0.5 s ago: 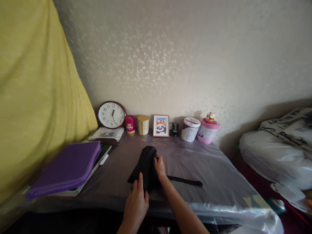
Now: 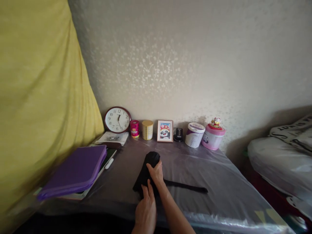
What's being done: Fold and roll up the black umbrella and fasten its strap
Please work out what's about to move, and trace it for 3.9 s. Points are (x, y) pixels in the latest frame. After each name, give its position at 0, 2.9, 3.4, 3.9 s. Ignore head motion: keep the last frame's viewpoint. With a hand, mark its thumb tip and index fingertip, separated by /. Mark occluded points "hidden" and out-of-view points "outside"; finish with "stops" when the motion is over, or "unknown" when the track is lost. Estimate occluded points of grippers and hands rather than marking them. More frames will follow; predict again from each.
black folding umbrella: (148, 172) (162, 179) (165, 181) (164, 184)
left hand: (145, 199)/(148, 183) (165, 223)/(164, 208) (171, 221)/(170, 225) (164, 222)/(160, 204)
right hand: (149, 164)/(158, 160) (165, 168)/(174, 161) (169, 168)/(168, 164) (165, 170)/(172, 163)

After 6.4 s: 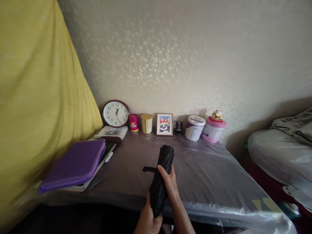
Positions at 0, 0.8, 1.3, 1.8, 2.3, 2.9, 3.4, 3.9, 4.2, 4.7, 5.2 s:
black folding umbrella: (161, 180) (160, 173) (156, 173) (156, 171) (157, 173) (156, 174) (155, 175) (157, 174) (158, 175) (158, 175) (151, 171)
right hand: (160, 165)/(163, 163) (161, 166)/(165, 162) (160, 169)/(161, 162) (159, 177)/(158, 176) (156, 172)/(154, 171) (166, 166)/(166, 167) (153, 173)/(153, 166) (155, 174)/(152, 171) (170, 180)/(167, 178) (179, 176)/(175, 174) (185, 175)/(181, 174)

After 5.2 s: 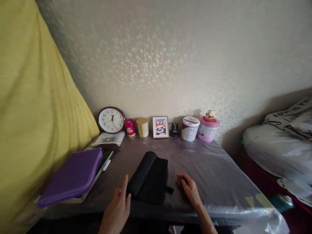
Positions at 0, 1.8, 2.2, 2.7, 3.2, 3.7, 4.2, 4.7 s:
black folding umbrella: (147, 177) hidden hidden hidden (175, 175) (174, 175) (175, 180) (174, 183)

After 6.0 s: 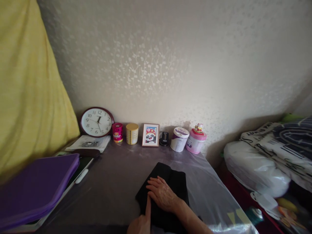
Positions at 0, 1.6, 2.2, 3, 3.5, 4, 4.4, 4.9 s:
black folding umbrella: (162, 196) (161, 192) (160, 193) (159, 188) (159, 190) stops
left hand: (145, 229)/(149, 197) (150, 218)/(146, 193) (151, 220)/(147, 201) (152, 219)/(154, 197) (149, 220)/(154, 192) (147, 221)/(154, 192) (148, 226)/(154, 193) (148, 225)/(151, 194)
right hand: (150, 192)/(145, 188) (162, 174)/(161, 171) (149, 178)/(151, 172) (145, 190)/(141, 191) (151, 177)/(149, 180) (161, 161)/(160, 162) (183, 180)/(182, 179) unknown

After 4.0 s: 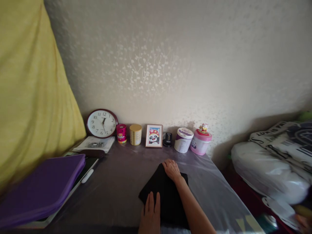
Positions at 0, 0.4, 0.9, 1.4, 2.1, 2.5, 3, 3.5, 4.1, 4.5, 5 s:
right hand: (165, 163)/(164, 163) (188, 182)/(186, 181) unknown

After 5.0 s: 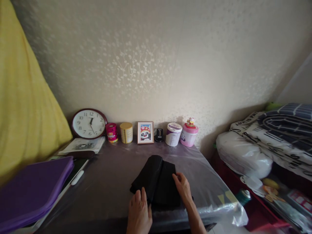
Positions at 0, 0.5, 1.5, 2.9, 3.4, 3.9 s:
left hand: (144, 204)/(143, 188) (144, 204)/(143, 188) (144, 204)/(142, 190) (144, 207)/(142, 186) (144, 211)/(144, 192) (154, 214)/(150, 193)
right hand: (174, 175)/(174, 176) (164, 164)/(163, 161) (147, 164)/(149, 159) (158, 154)/(157, 153) (150, 174)/(158, 166) (150, 176)/(158, 168)

